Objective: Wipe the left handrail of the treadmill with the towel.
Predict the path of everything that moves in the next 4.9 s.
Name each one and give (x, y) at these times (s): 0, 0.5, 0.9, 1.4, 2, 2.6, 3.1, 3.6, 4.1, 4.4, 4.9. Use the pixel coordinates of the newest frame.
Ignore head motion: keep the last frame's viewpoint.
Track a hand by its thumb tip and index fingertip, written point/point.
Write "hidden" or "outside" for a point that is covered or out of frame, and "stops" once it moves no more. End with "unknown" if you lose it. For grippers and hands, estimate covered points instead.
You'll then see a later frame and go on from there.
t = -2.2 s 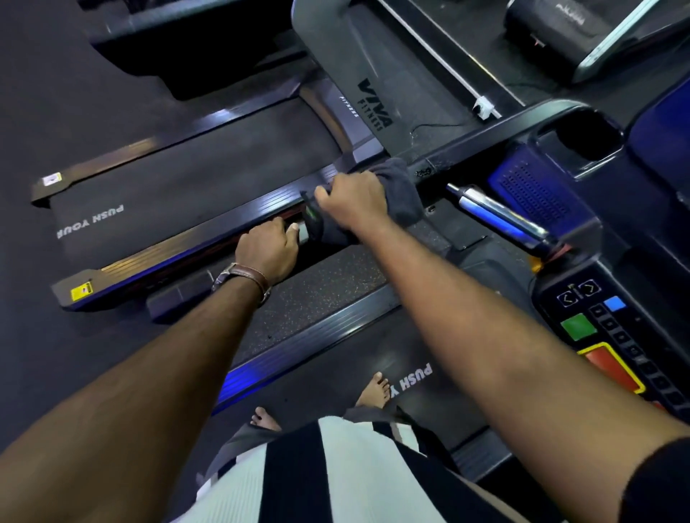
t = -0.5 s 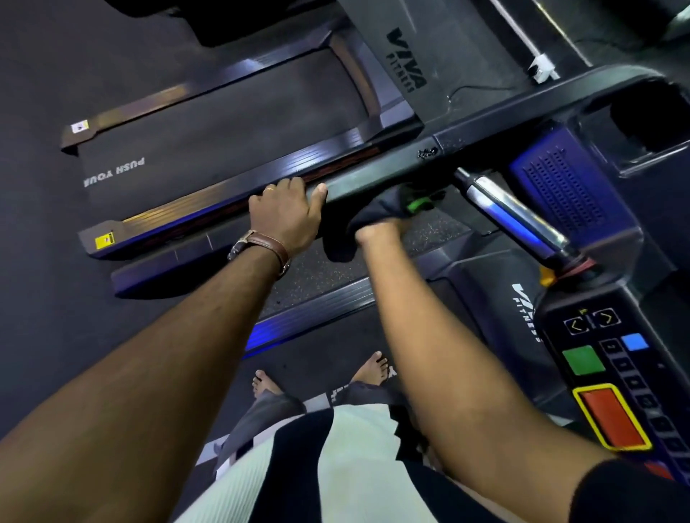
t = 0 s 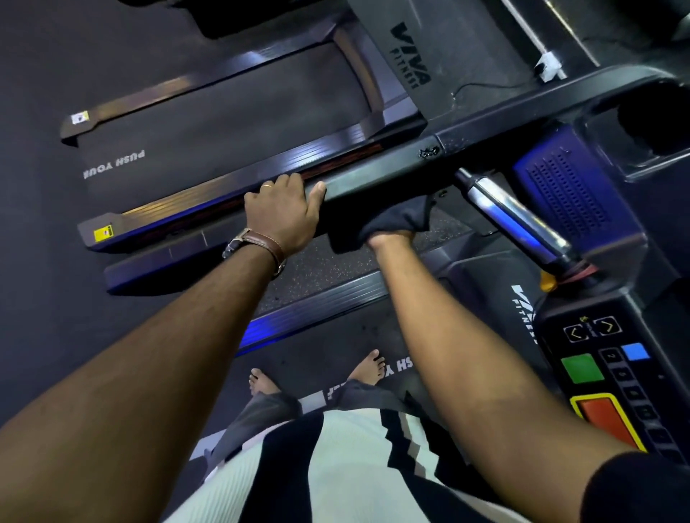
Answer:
dark grey towel with green trim: (383, 219) (388, 245) (432, 154) (483, 129) (443, 146) (494, 152) (475, 167) (495, 185) (511, 194) (517, 214) (515, 218)
left hand: (320, 185)/(297, 197) (321, 185)/(298, 197) (338, 176)/(318, 185) (350, 168)/(329, 179) (372, 156)/(366, 169) (390, 155)/(378, 163) (390, 156)/(380, 162) (393, 158)/(381, 161) (439, 142)/(411, 147) stops
right hand: (368, 233)/(372, 226) (409, 227)/(394, 220) (385, 127)/(406, 117) (409, 124)/(427, 131) (388, 154)/(394, 152) (446, 159)/(472, 122) (448, 170)/(493, 153) (454, 186)/(471, 169) (468, 202)/(485, 176) (476, 234)/(515, 214) (514, 240)/(535, 208)

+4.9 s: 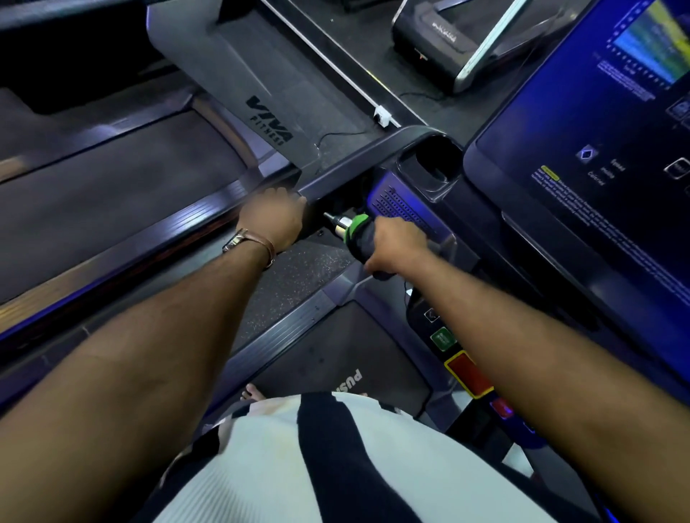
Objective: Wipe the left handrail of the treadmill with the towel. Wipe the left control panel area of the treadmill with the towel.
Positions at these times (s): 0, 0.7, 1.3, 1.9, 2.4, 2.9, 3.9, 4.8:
dark grey towel with green trim: (372, 243) (408, 250) (362, 220) (380, 233) (397, 247) (404, 247) (365, 180) (397, 173)
left hand: (302, 199)/(281, 204) (307, 212)/(286, 195) (304, 214)/(284, 190) (306, 214)/(285, 191) (304, 213)/(284, 191) (303, 214)/(283, 190) (300, 191)/(286, 195) (331, 173)/(325, 174)
right hand: (376, 259)/(383, 233) (404, 261)/(397, 240) (332, 229)/(335, 225) (365, 247)/(352, 222) (360, 244)/(358, 220) (373, 254)/(361, 224) (345, 168)/(358, 132) (374, 204)/(369, 175)

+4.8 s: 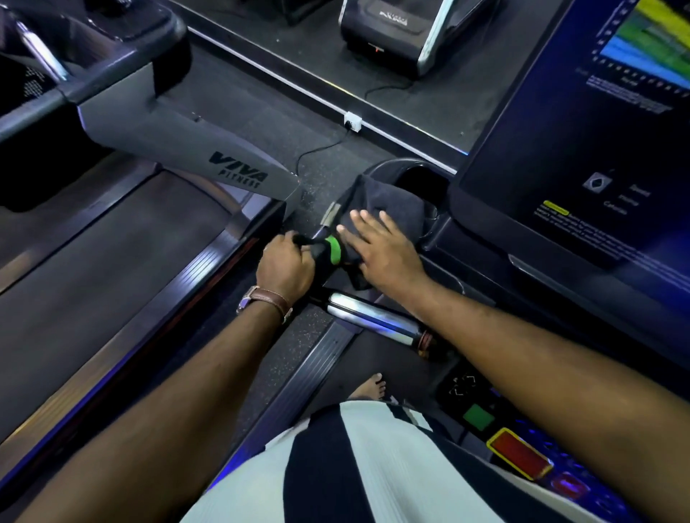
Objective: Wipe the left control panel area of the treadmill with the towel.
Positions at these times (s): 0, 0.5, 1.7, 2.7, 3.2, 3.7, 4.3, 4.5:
dark grey towel with green trim: (379, 224) (399, 223) (378, 178) (388, 171) (412, 167) (415, 174) (409, 192) (409, 189)
left hand: (307, 248)/(302, 247) (324, 244)/(309, 236) (300, 216)/(292, 212) (337, 223)/(324, 211) (355, 209)/(336, 210) (346, 204)/(336, 213) stops
right hand: (363, 264)/(349, 234) (372, 241)/(381, 197) (326, 192)/(351, 189) (342, 168)/(366, 169) (371, 149)/(393, 148) (383, 154)/(413, 161) (367, 170)/(403, 192) (356, 190)/(405, 198)

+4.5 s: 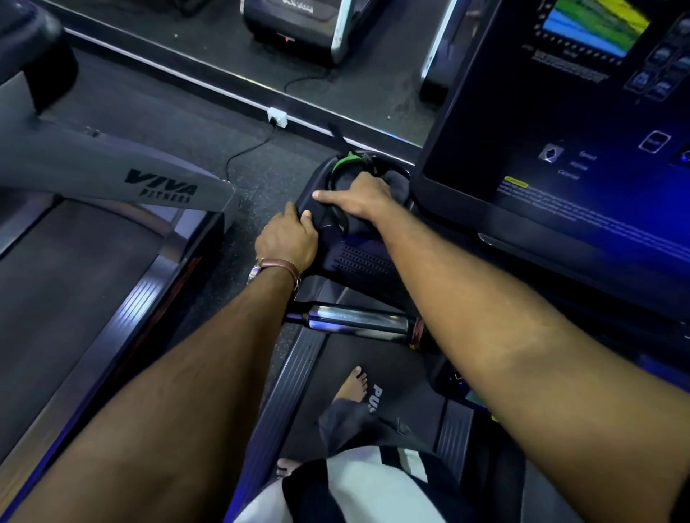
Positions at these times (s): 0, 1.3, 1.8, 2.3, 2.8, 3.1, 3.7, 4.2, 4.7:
dark grey towel with green trim: (367, 183) (375, 185) (347, 182) (358, 155) (383, 154) (382, 167) (378, 174) (382, 176) (393, 154)
right hand: (313, 193)/(362, 193) (319, 184)/(363, 197) (327, 169)/(363, 161) (385, 120)/(396, 104) (372, 180)/(378, 176) (360, 192)/(366, 193) (338, 195)/(353, 180) (364, 193)/(362, 188) (358, 205)/(374, 184)

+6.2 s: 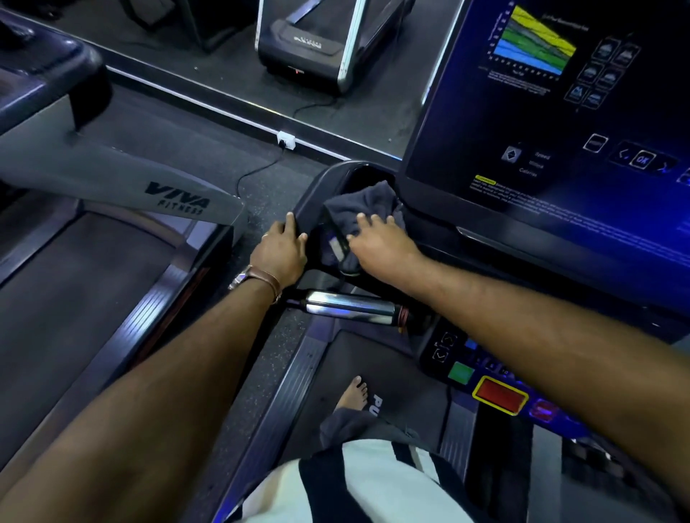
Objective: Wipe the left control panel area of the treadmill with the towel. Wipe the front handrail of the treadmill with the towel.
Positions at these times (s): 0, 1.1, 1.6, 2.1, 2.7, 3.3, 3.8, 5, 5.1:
dark grey towel with green trim: (364, 221) (397, 251) (357, 295) (385, 303) (420, 318) (342, 445) outside hidden outside
left hand: (303, 236)/(288, 216) (268, 311)/(272, 270) (263, 321)/(275, 284) (301, 353)/(306, 307) (369, 362)/(355, 338) (302, 493)/(266, 458) outside unknown
right hand: (363, 243)/(354, 232) (390, 272)/(388, 271) (357, 327)/(347, 321) (381, 342)/(375, 326) (433, 339)/(428, 317) (356, 448)/(339, 416) outside unknown

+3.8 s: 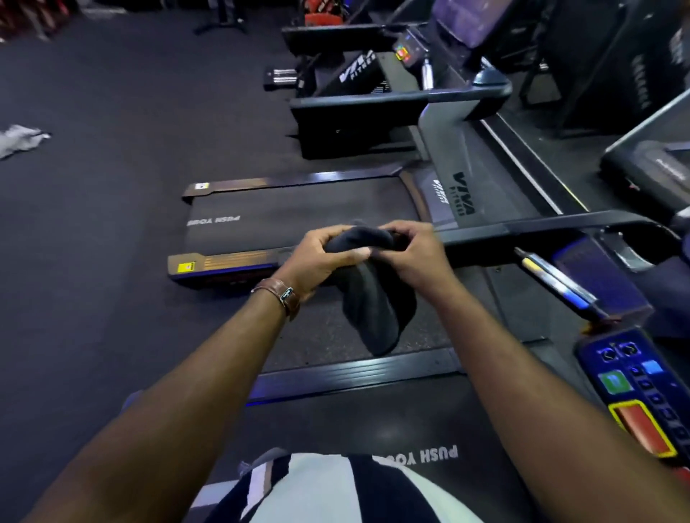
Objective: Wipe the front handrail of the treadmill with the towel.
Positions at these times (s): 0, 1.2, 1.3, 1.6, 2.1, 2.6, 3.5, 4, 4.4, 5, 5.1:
dark grey towel with green trim: (372, 283) (175, 235) (183, 234) (246, 210) (240, 164) (233, 100) (314, 41) (315, 36) (297, 61) (301, 101) (302, 100)
left hand: (369, 257)/(368, 236) (169, 226)/(173, 217) (170, 216)/(174, 205) (165, 190)/(161, 188) (168, 183)/(157, 163) (179, 120)/(177, 109) (298, 49)/(307, 46) (329, 59)/(343, 62) (324, 85)/(331, 90) (328, 96)/(328, 98) (329, 96)/(329, 98)
right hand: (363, 256)/(373, 240) (184, 241)/(196, 180) (194, 234)/(196, 206) (247, 201)/(254, 196) (242, 155)/(245, 153) (238, 94)/(239, 92) (317, 40)/(320, 42) (311, 37)/(312, 37) (291, 58)/(292, 61) (315, 99)/(309, 104) (315, 98)/(311, 106)

